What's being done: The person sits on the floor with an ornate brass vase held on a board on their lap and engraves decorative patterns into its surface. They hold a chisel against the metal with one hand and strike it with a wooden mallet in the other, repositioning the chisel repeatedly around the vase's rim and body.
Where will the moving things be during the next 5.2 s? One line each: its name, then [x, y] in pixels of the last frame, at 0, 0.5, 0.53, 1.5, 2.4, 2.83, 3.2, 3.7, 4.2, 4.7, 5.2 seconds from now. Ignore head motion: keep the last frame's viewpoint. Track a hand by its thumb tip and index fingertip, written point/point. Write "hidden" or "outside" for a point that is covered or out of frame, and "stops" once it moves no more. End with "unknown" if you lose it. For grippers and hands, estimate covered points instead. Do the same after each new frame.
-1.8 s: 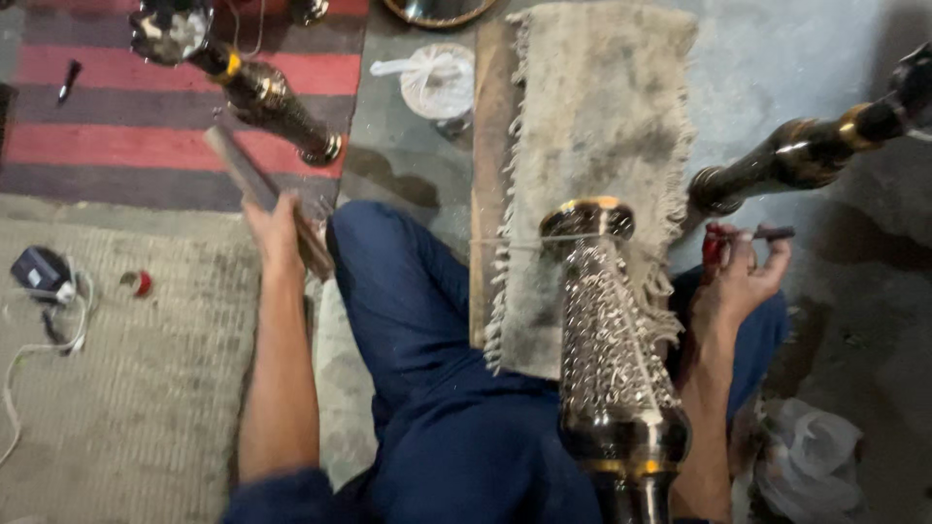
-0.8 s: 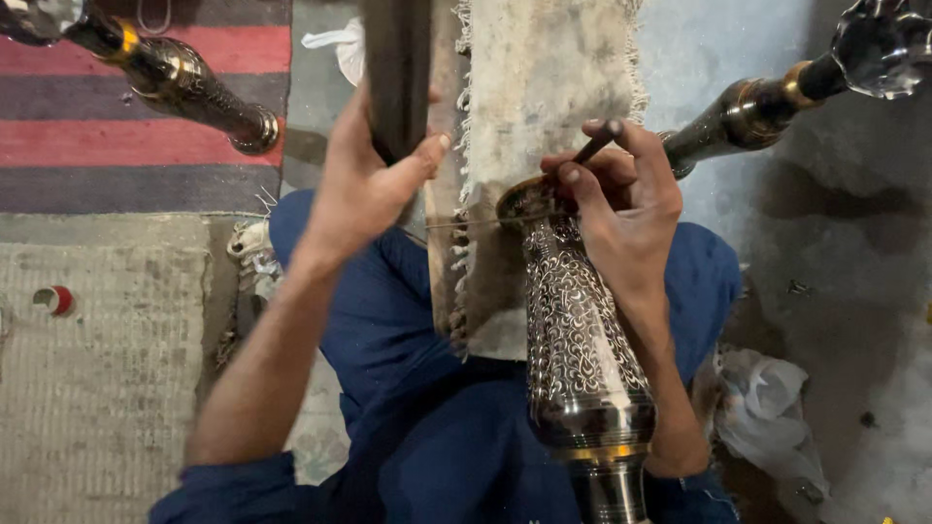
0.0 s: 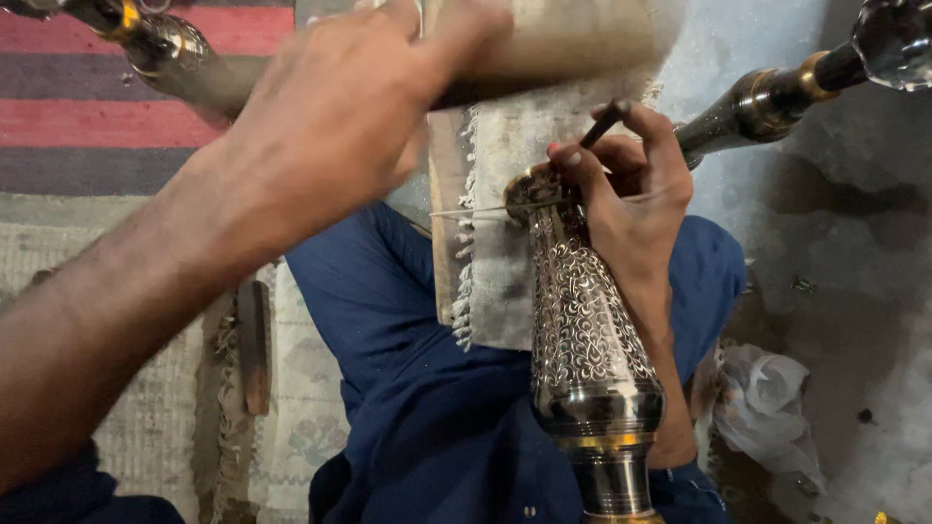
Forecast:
wooden mallet stick: [415, 70] [452, 74] [419, 77] [430, 49] [477, 27] outside outside outside outside outside outside
small metal chisel: [594, 134] [592, 136] [593, 137] [594, 133] [622, 131] [624, 131] [620, 132] [619, 132] [615, 136] [621, 132] [628, 131]
left hand: [427, 96]/outside [418, 90]/[496, 17] [418, 87]/[493, 17] [412, 67]/outside [435, 98]/outside [470, 43]/outside [466, 34]/outside [476, 16]/outside [482, 27]/outside [458, 8]/outside [441, 11]/outside
right hand: [569, 149]/[603, 110] [568, 148]/[601, 109] [569, 148]/[602, 109] [576, 147]/[603, 103] [600, 144]/[632, 109] [595, 145]/[633, 113] [595, 147]/[630, 115] [592, 148]/[625, 115] [591, 152]/[621, 111] [598, 145]/[632, 106] [619, 139]/[644, 108]

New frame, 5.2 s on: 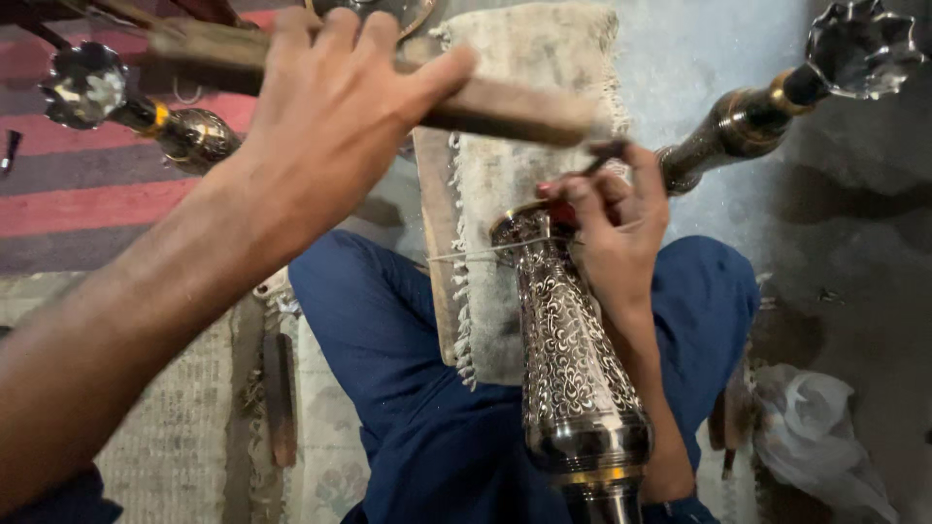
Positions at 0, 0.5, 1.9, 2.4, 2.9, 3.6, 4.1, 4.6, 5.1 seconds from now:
wooden mallet stick: [379, 84] [385, 242] [374, 256] [374, 256] [373, 245] [354, 212] [334, 196] [311, 191] [328, 173]
small metal chisel: [590, 169] [590, 177] [647, 230] [718, 236] [593, 181] [519, 180] stops
left hand: [392, 94]/[466, 39] [389, 269]/[396, 226] [461, 184]/[465, 168] [554, 190]/[538, 211] [414, 229]/[402, 200] [407, 267]/[387, 218] [353, 235]/[340, 166] [342, 215]/[363, 128] [345, 205]/[354, 116]
right hand: [582, 178]/[602, 146] [558, 217]/[571, 187] [643, 231]/[638, 221] [705, 238]/[711, 220] [573, 205]/[589, 164] [510, 195]/[520, 158] [508, 195]/[516, 156] stops

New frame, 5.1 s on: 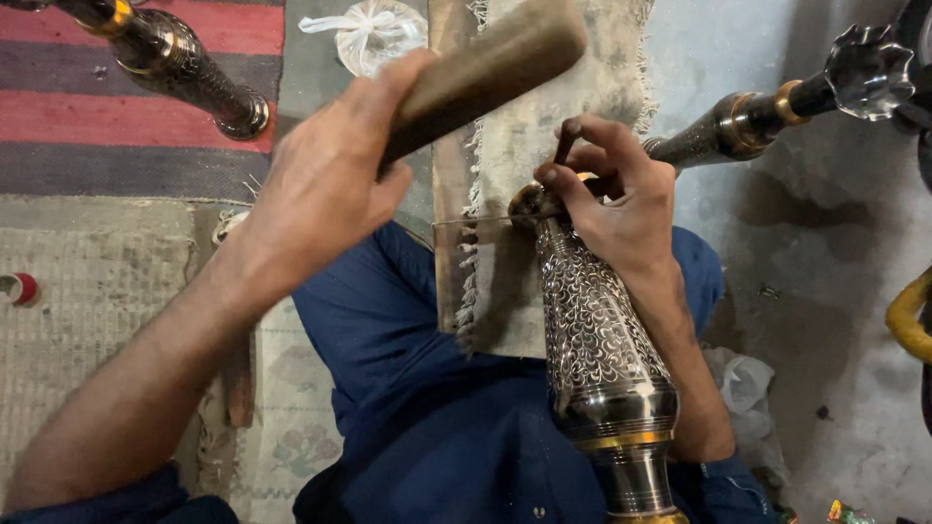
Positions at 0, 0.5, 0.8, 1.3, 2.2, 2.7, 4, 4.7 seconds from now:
wooden mallet stick: [422, 116] [414, 98] [416, 78] [413, 82] [488, 56] [505, 51] [500, 35] [612, 8]
small metal chisel: [562, 150] [563, 148] [571, 142] [600, 140] [604, 148] [604, 148] [611, 148] [629, 156]
left hand: [389, 154]/[429, 56] [381, 138]/[434, 42] [384, 136]/[421, 27] [388, 142]/[424, 33] [428, 87]/[520, 6] [436, 83]/[524, 3] [440, 76]/outside [494, 52]/outside
right hand: [549, 167]/[565, 129] [556, 164]/[568, 120] [560, 161]/[577, 118] [582, 156]/[604, 117] [584, 161]/[615, 127] [586, 161]/[613, 125] [600, 160]/[626, 129] [609, 162]/[643, 139]

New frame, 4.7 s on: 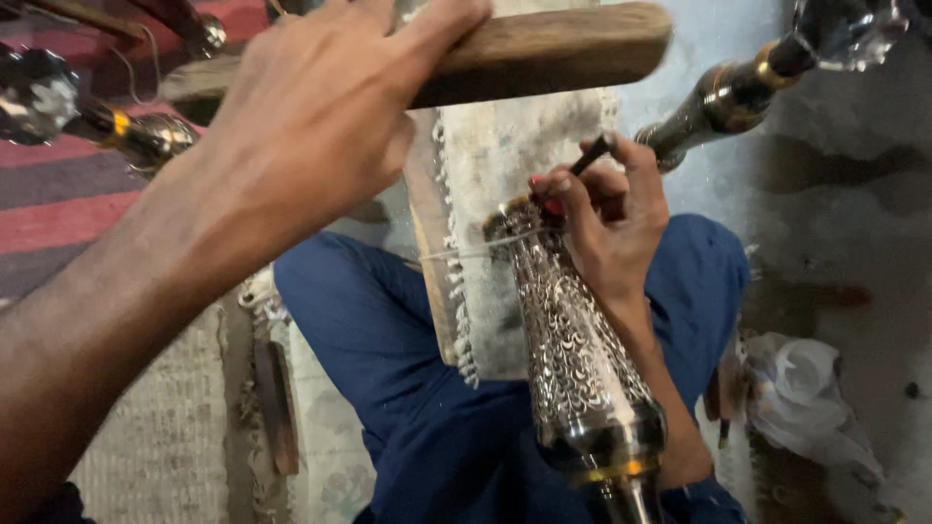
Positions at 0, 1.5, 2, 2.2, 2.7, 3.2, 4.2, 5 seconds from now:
wooden mallet stick: [422, 65] [451, 51] [490, 38] [375, 62] [393, 252] [383, 262] [358, 269] [323, 261]
small metal chisel: [582, 163] [579, 162] [577, 165] [588, 157] [711, 153] [659, 163] [555, 183] [486, 184]
left hand: [397, 101]/outside [408, 82]/[497, 17] [439, 59]/outside [386, 89]/[451, 34] [396, 264]/[403, 209] [579, 200]/[557, 205] [386, 277]/[369, 236] [374, 283]/[334, 216]
right hand: [564, 173]/[593, 143] [561, 176]/[583, 140] [558, 179]/[583, 146] [582, 168]/[603, 137] [687, 167]/[723, 130] [631, 488]/[608, 458] [541, 203]/[550, 154] [487, 202]/[480, 164]

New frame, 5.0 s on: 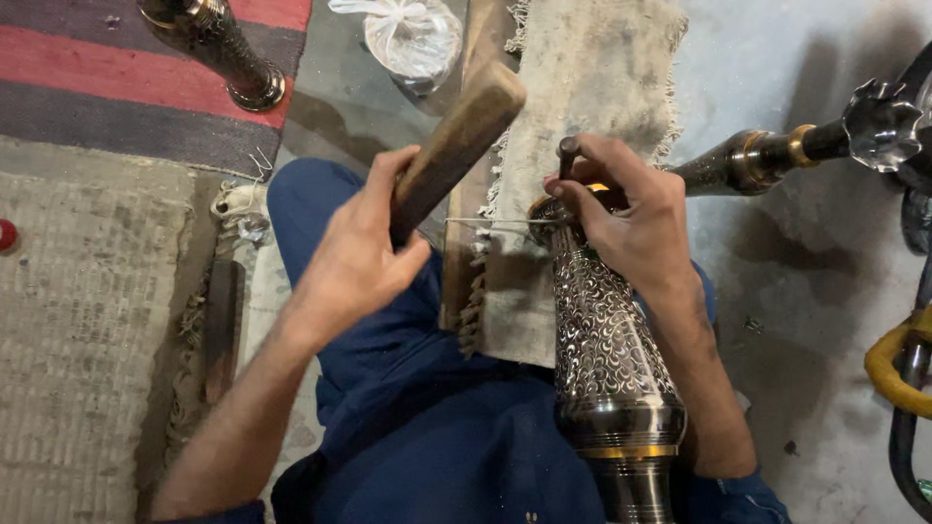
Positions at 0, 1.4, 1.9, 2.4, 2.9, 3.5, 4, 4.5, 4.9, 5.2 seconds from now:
wooden mallet stick: [425, 186] [422, 144] [427, 141] [421, 127] [441, 84] [447, 107] [458, 90] [492, 64] [473, 79] [510, 75]
small metal chisel: [565, 166] [564, 163] [563, 164] [568, 162] [592, 155] [590, 158] [591, 153] [598, 154] [630, 157] [626, 157]
left hand: [423, 228]/[413, 147] [405, 163]/[444, 86] [406, 163]/[438, 76] [405, 151]/[442, 69] [420, 145]/[439, 25] [422, 146]/[482, 50] [416, 129]/[486, 52] [433, 113]/[501, 37] [419, 115]/[483, 33] [437, 123]/[502, 19]
right hand: [558, 184]/[568, 145] [553, 183]/[564, 140] [562, 179]/[573, 134] [569, 177]/[580, 140] [577, 176]/[598, 139] [575, 176]/[593, 137] [579, 175]/[595, 136] [586, 175]/[607, 136] [605, 168]/[630, 134] [604, 173]/[636, 137]

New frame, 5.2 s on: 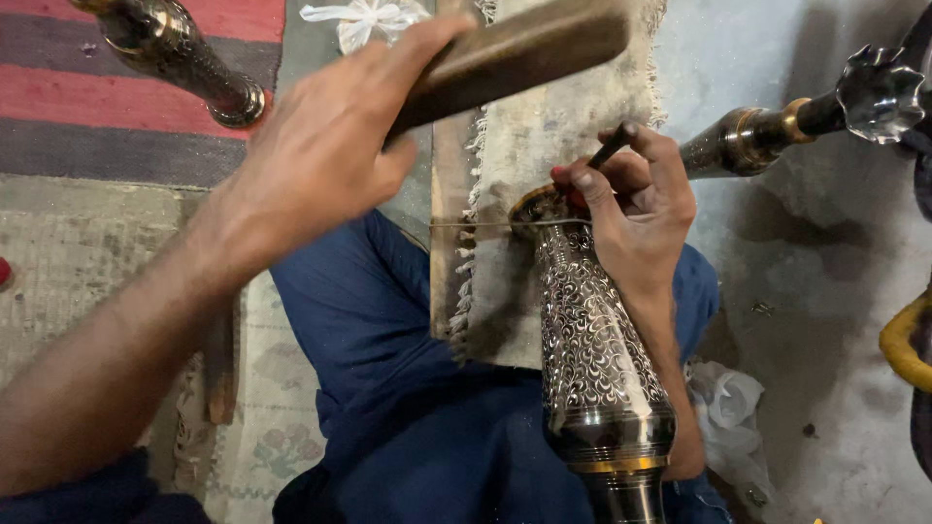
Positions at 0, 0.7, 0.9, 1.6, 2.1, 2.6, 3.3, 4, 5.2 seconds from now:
wooden mallet stick: [444, 84] [425, 82] [425, 77] [473, 39] [493, 12] [333, 338] [359, 354] [385, 370] [385, 370]
small metal chisel: [604, 151] [591, 161] [591, 159] [592, 155] [591, 154] [672, 212] [638, 225] [601, 239] [592, 237]
engraved black brass vase: [603, 384] [603, 384] [603, 384] [603, 384] [603, 384] [603, 384] [781, 434] hidden [755, 56]
left hand: [398, 133]/[449, 20] [421, 101]/[498, 11] [422, 99]/[492, 9] [419, 84]/[480, 11] [446, 62]/outside [353, 349]/[364, 287] [738, 391]/[831, 360] unknown
right hand: [583, 169]/[612, 130] [574, 174]/[602, 135] [576, 174]/[604, 134] [577, 173]/[598, 132] [576, 174]/[598, 135] [667, 210]/[665, 197] [604, 217]/[605, 211] [599, 239]/[600, 233] [584, 243]/[583, 228]

